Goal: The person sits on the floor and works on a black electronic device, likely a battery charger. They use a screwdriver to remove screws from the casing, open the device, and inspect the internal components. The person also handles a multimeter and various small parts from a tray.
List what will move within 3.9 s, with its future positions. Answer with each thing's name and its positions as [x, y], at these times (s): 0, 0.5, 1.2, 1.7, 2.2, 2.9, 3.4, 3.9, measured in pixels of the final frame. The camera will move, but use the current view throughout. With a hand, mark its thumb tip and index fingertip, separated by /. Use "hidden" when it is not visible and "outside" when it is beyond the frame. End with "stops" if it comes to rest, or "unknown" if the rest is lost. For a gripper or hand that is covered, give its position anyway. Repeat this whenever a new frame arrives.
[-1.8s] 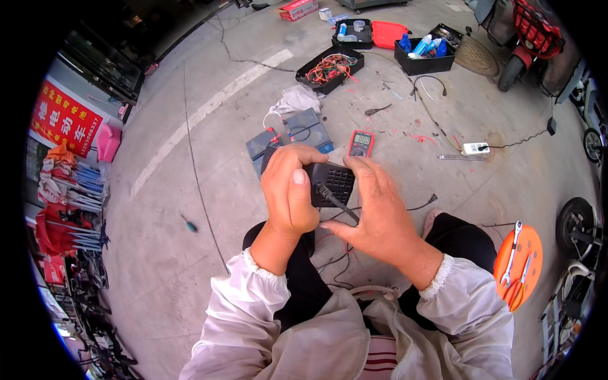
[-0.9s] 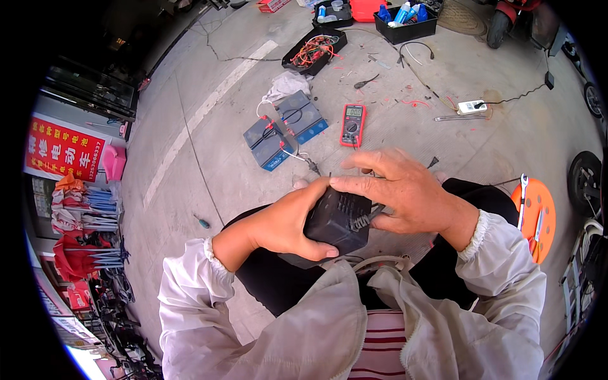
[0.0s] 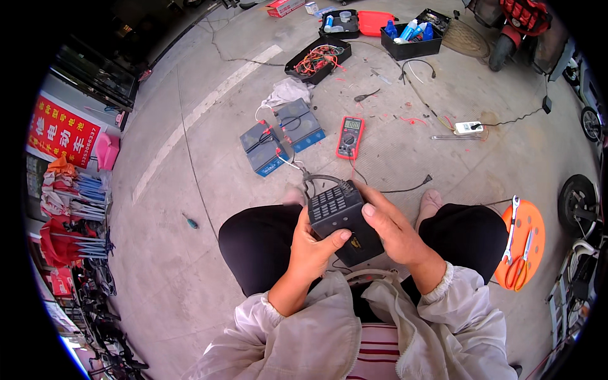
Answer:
black battery charger with cords: [346, 224] [357, 270] [356, 280] [358, 277] [355, 279] [348, 287] [357, 260] [347, 257]
left hand: [351, 231]/[336, 201] [331, 269]/[321, 250] [332, 283]/[321, 283] [331, 290]/[327, 282] [323, 300]/[315, 294] [326, 293]/[326, 284] [359, 289]/[335, 243] [355, 276]/[342, 238]
right hand: [364, 206]/[351, 188] [374, 239]/[362, 250] [341, 278]/[350, 266] [341, 283]/[349, 262] [334, 295]/[341, 266] [342, 283]/[346, 269] [372, 261]/[371, 236] [357, 267]/[362, 236]

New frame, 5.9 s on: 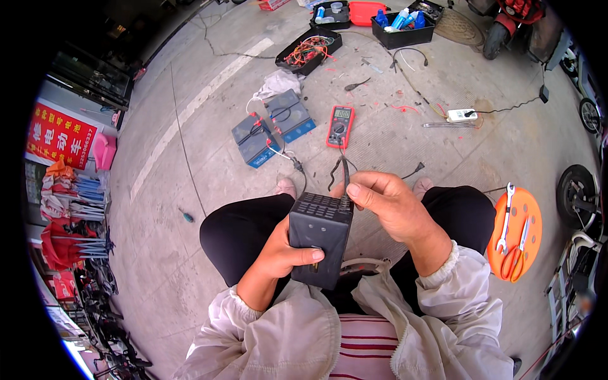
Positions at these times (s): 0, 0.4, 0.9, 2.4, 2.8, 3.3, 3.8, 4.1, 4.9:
black battery charger with cords: [319, 239] [318, 247] [317, 250] [315, 213] [316, 215] [316, 216] [320, 216] [317, 222] [326, 229]
left hand: [323, 255]/[328, 214] [313, 255]/[327, 220] [277, 217]/[326, 224] [302, 212]/[310, 191] [302, 216]/[312, 191] [297, 210]/[314, 194] [303, 210]/[315, 195] [313, 210]/[314, 198] [328, 223]/[320, 207]
right hand: [346, 190]/[337, 196] [341, 198]/[343, 213] [332, 216]/[321, 200] [331, 238]/[341, 204] [335, 223]/[333, 204] [335, 222]/[334, 207] [338, 220]/[332, 208] [333, 230]/[334, 212] [341, 215]/[341, 198]

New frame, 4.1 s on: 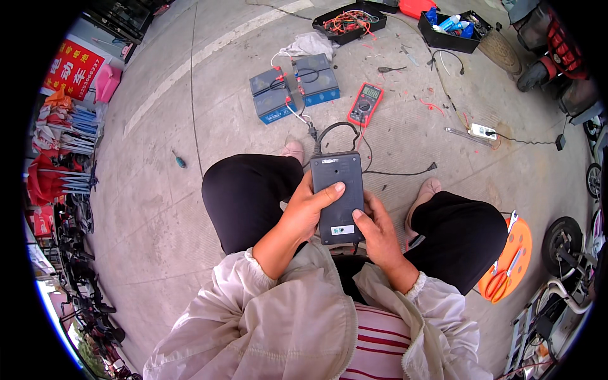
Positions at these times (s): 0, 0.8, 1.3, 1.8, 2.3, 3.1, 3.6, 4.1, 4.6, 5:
black battery charger with cords: [338, 198] [347, 207] [348, 201] [348, 206] [350, 206] [350, 210] [355, 237] [351, 233] [349, 221] [352, 233]
left hand: [342, 184]/[340, 171] [354, 201]/[343, 181] [349, 218]/[345, 180] [348, 223]/[351, 181] [353, 224]/[353, 183] [351, 229]/[352, 189] [359, 261]/[360, 212] [358, 255]/[351, 213] [352, 240]/[347, 204] [354, 248]/[351, 214]
right hand: [355, 210]/[355, 190] [368, 196]/[368, 177] [381, 211]/[373, 186] [387, 208]/[385, 191] [391, 205]/[389, 192] [385, 214]/[386, 196] [380, 242]/[386, 227] [371, 233]/[379, 227] [376, 229]/[383, 210] [374, 237]/[380, 223]

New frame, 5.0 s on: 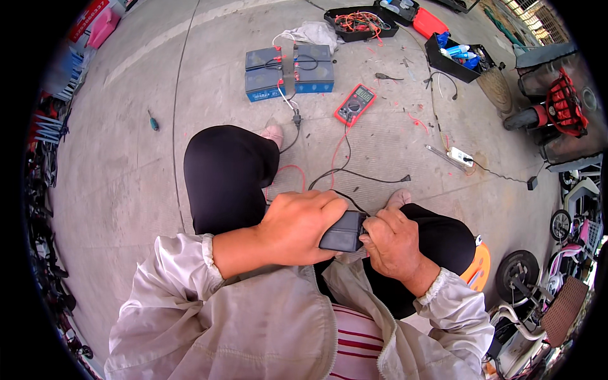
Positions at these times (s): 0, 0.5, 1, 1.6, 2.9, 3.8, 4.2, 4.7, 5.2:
black battery charger with cords: [336, 231] [338, 176] [348, 169] [346, 205] [356, 204] [345, 216] [346, 208] [351, 220] [328, 239]
left hand: [335, 245]/[340, 211] [341, 194]/[330, 154] [345, 191]/[335, 149] [325, 169]/[343, 168] [358, 226]/[351, 170] [342, 240]/[355, 193] [343, 234]/[350, 185] [343, 239]/[359, 198] [331, 226]/[340, 184]
right hand: [357, 238]/[366, 225] [376, 204]/[407, 176] [335, 199]/[356, 178] [338, 208]/[362, 183] [363, 209]/[373, 183] [382, 225]/[385, 212] [373, 218]/[377, 189] [352, 242]/[370, 194] [373, 260]/[369, 223]

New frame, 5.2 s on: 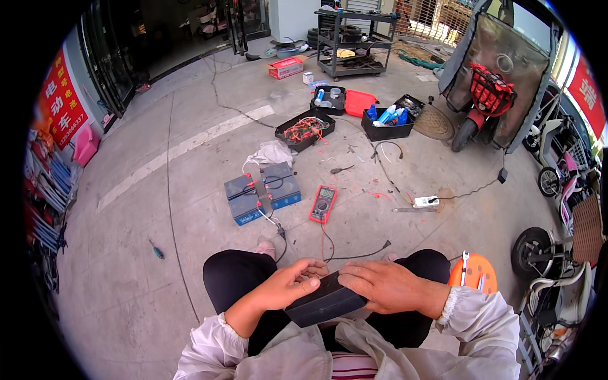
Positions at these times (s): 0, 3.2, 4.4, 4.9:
black battery charger with cords: [325, 298] hidden [385, 130] [414, 147]
right hand: [362, 302]/[344, 277] [409, 210]/[410, 201] [404, 201]/[367, 223] [408, 217]/[371, 228]

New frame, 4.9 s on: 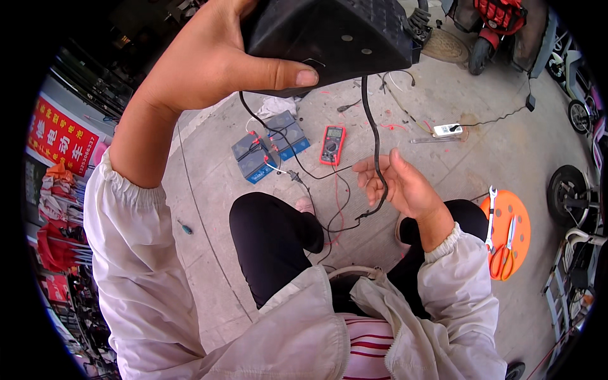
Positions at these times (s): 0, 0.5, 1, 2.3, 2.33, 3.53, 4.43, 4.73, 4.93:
black battery charger with cords: [328, 43] [351, 148] [360, 155] [352, 132] [353, 131] [366, 138] [320, 124] [305, 128] [298, 124]
round orange stool: [505, 234] [505, 234] [505, 234] [505, 234] [505, 234] [505, 234] [503, 234] [507, 232] [524, 224]
left hand: [311, 98]/outside [324, 166]/[355, 129] [342, 155]/[371, 130] [335, 132]/[358, 121] [336, 132]/[359, 121] [362, 141]/[370, 129] [306, 106]/[323, 107] [287, 109]/[304, 109] [281, 106]/[298, 105]
right hand: [397, 146]/[357, 164] [357, 186]/[385, 139] [371, 177]/[385, 133] [349, 131]/[377, 113] [350, 130]/[378, 114] [397, 100]/[390, 107] [471, 234]/[494, 221] [480, 232]/[497, 216] [500, 226]/[516, 210]

